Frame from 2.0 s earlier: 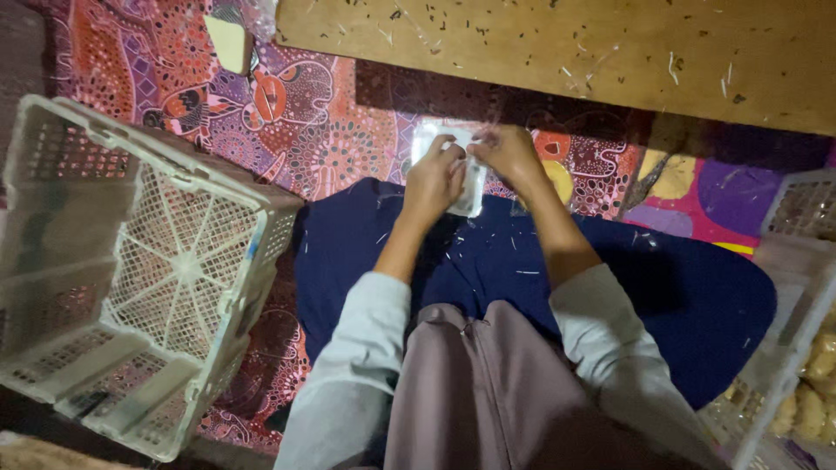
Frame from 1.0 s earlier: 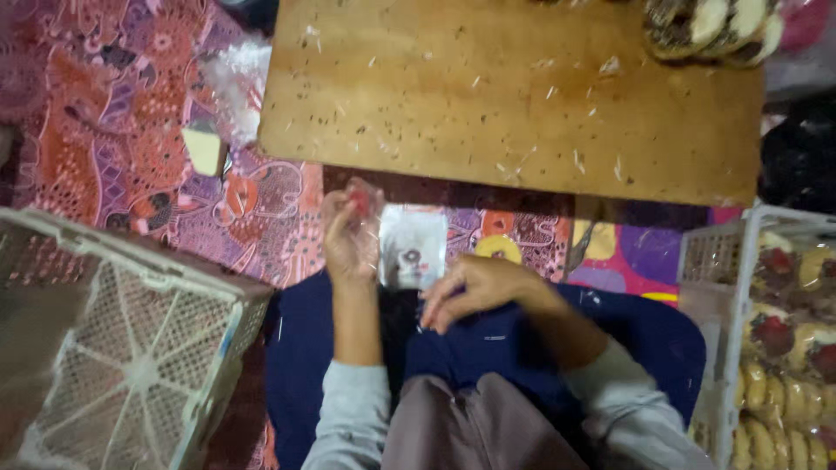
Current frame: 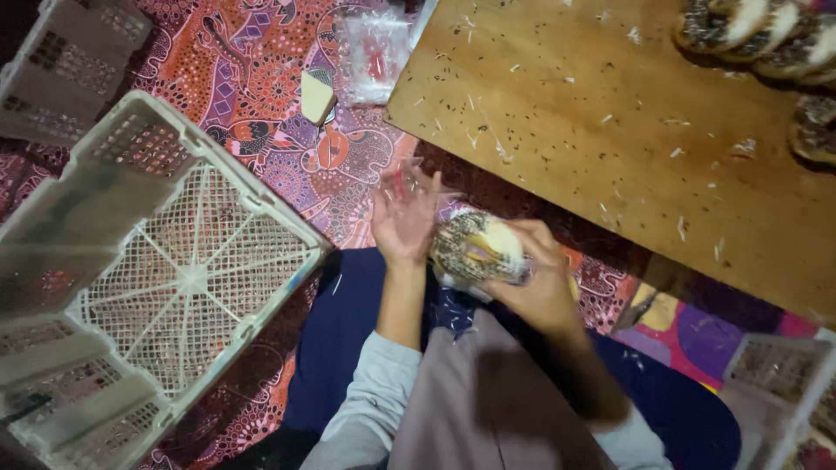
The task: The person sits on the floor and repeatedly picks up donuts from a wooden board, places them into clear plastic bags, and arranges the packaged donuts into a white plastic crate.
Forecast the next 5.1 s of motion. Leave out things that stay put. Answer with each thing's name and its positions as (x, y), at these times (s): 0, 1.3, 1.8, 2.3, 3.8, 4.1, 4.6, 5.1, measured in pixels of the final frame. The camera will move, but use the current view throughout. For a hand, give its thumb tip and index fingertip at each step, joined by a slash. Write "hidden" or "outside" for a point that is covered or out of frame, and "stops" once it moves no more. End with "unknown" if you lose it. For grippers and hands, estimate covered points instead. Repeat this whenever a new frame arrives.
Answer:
donut in a clear bag: (560, 291) (560, 291) (560, 291) (560, 291) hidden (570, 294) (644, 397) outside
chocolate and cheese donut: (477, 251) (395, 374) (388, 374) (378, 352) (578, 293) (562, 279) (683, 393) outside
clear plastic bag with red logo: (411, 193) (397, 372) (392, 367) (375, 348) (579, 293) (565, 280) (691, 397) outside
left hand: (374, 187)/(388, 173) (365, 346)/(371, 341) (368, 336)/(372, 324) (362, 347)/(365, 328) (544, 283)/(528, 271) (554, 280)/(553, 271) (640, 406)/(681, 388) (526, 367)/(545, 342)
right hand: (487, 279)/(501, 224) (427, 330)/(419, 325) (394, 367)/(387, 355) (455, 308)/(449, 286) (579, 282)/(600, 274) (596, 274)/(590, 277) (685, 386)/(632, 360) outside

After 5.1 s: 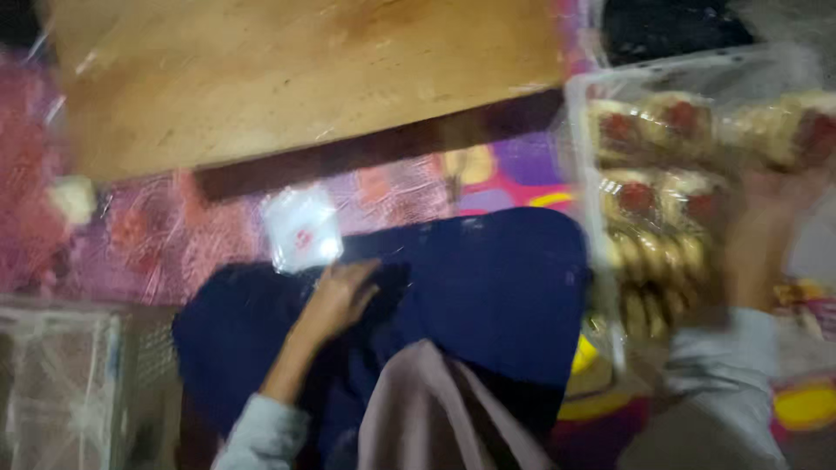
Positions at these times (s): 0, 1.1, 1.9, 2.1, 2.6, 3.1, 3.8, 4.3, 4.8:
chocolate and cheese donut: (810, 131) (773, 113) (773, 113) (773, 113) (773, 113) hidden hidden hidden hidden
clear plastic bag with red logo: (810, 131) (773, 113) (773, 113) (773, 113) (773, 113) hidden hidden hidden hidden
chocolate and cheese donut: hidden hidden hidden hidden outside outside (155, 42) (166, 193) (186, 332)
clear plastic bag with red logo: hidden (304, 206) (325, 183) (332, 173) (357, 97) (262, 66) (235, 57) (244, 163) (263, 290)
left hand: (377, 286)/(379, 254) (294, 196)/(291, 195) (317, 176)/(277, 147) (341, 180)/(318, 156) (358, 145)/(343, 130) (225, 50)/(214, 42) (190, 85)/(202, 31) (323, 195)/(309, 186) (253, 314)/(250, 305)
right hand: (792, 128)/(781, 111) (762, 152)/(779, 152) (348, 179)/(345, 169) (353, 166)/(349, 157) (364, 134)/(343, 93) outside (282, 110)/(264, 33) (288, 174)/(245, 129) (281, 294)/(273, 277)

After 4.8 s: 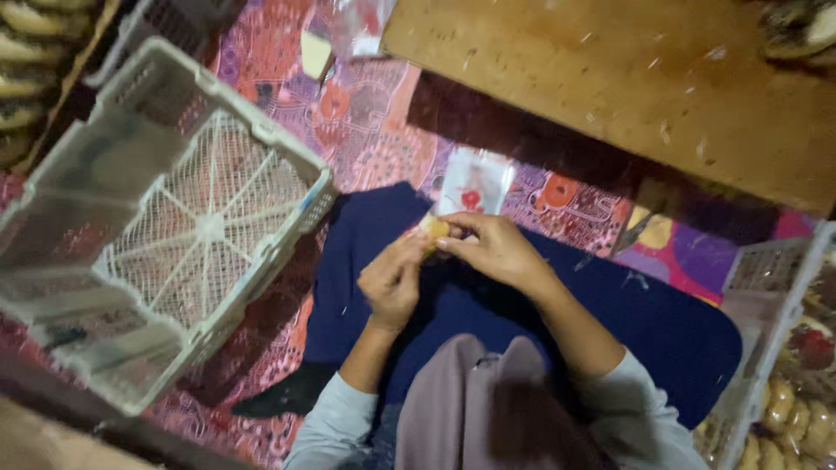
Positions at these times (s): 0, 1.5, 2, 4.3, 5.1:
chocolate and cheese donut: (435, 232) (378, 233) (402, 242) (528, 207) (528, 207)
clear plastic bag with red logo: (435, 232) (379, 233) (400, 243) (528, 207) (528, 207)
chocolate and cheese donut: hidden hidden hidden outside (520, 75)
clear plastic bag with red logo: hidden hidden hidden (505, 47) (505, 78)
left hand: (418, 247)/(419, 237) (346, 250)/(355, 257) (380, 262)/(379, 279) (465, 3)/outside (443, 69)/(483, 31)
right hand: (446, 245)/(444, 226) (419, 225)/(419, 231) (452, 236)/(453, 237) outside (509, 121)/(553, 45)

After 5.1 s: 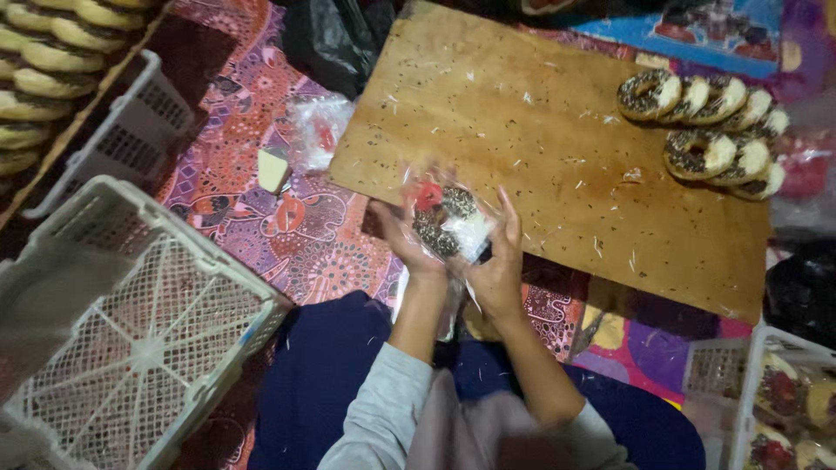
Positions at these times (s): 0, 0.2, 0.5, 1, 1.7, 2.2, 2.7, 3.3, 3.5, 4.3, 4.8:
chocolate and cheese donut: (485, 315) (485, 315) (485, 315) (485, 315) (485, 315) (485, 315) (485, 315) (485, 315) (485, 315) (494, 330) (522, 311)
clear plastic bag with red logo: (485, 315) (485, 315) (485, 315) (485, 315) (485, 315) (485, 315) (485, 315) (485, 315) (485, 315) (494, 330) (522, 311)
chocolate and cheese donut: (449, 222) (448, 230) (412, 276) (319, 427) (328, 366) (345, 405) (319, 391) (313, 361) (336, 374) (495, 322) (508, 323)
clear plastic bag with red logo: (441, 215) (445, 235) (417, 286) (319, 412) (327, 357) (344, 396) (319, 391) (313, 360) (336, 373) (495, 322) (508, 323)
left hand: (386, 207)/(421, 174) (464, 279)/(422, 239) (457, 335)/(452, 316) (313, 380)/(320, 371) (315, 388)/(307, 368) (308, 364)/(330, 362) (287, 372)/(298, 374) (270, 381)/(281, 388) (300, 377)/(301, 397) (493, 325)/(483, 318) (488, 322)/(492, 299)
right hand: (448, 252)/(477, 193) (443, 255)/(476, 204) (433, 292)/(444, 245) (342, 395)/(348, 388) (367, 390)/(367, 347) (368, 369)/(355, 357) (372, 366)/(349, 355) (368, 347)/(371, 352) (375, 352)/(383, 361) (505, 296)/(505, 300) (556, 299)/(569, 282)

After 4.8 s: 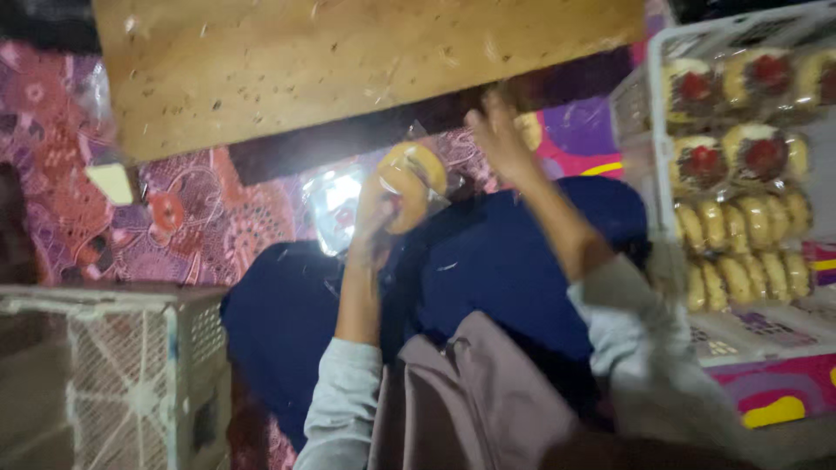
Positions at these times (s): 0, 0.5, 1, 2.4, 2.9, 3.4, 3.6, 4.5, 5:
chocolate and cheese donut: (418, 170) (622, 208) (813, 162) hidden hidden hidden hidden hidden hidden
clear plastic bag with red logo: (418, 170) (622, 208) (813, 162) hidden hidden hidden hidden hidden hidden
chocolate and cheese donut: (401, 196) (601, 194) (828, 155) (812, 167) (812, 167) (812, 167) (812, 167) (812, 167) hidden
clear plastic bag with red logo: (401, 196) (601, 194) (828, 155) (812, 167) (812, 167) (812, 167) (812, 167) (812, 167) hidden
chocolate and cheese donut: outside outside outside outside outside outside outside (380, 85) (288, 368)
clear plastic bag with red logo: hidden hidden hidden (404, 136) (478, 9) outside outside (403, 88) (302, 342)
left hand: (392, 202)/(392, 171) (584, 230)/(622, 205) (400, 195)/(396, 188) (400, 135)/(394, 133) (434, 41)/outside outside outside (444, 155)/(431, 140) (277, 327)/(277, 315)
right hand: (454, 131)/(461, 103) (603, 187)/(578, 180) (803, 145)/(804, 139) (431, 141)/(422, 124) (464, 69)/(466, 23) outside outside (410, 122)/(420, 53) (306, 326)/(308, 317)

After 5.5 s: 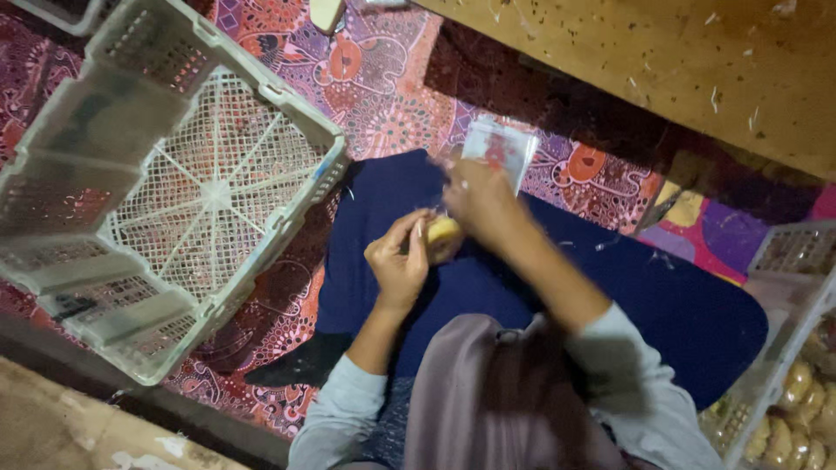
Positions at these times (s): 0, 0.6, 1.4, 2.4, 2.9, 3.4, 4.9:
chocolate and cheese donut: (441, 239) (423, 239) (560, 204) (576, 203) (585, 202) stops
clear plastic bag with red logo: (441, 235) (423, 234) (559, 204) (576, 203) (585, 202) stops
chocolate and cheese donut: outside outside outside outside outside hidden (429, 231)
clear plastic bag with red logo: hidden hidden hidden (535, 155) (654, 76) outside (429, 223)
left hand: (410, 221)/(416, 214) (376, 220)/(391, 225) (484, 152)/(486, 137) (525, 138)/(524, 130) (606, 83)/(612, 71) outside (396, 210)/(401, 204)
right hand: (456, 181)/(446, 151) (448, 202)/(442, 208) (573, 176)/(583, 167) (565, 147)/(564, 139) (659, 103)/(683, 53) unknown

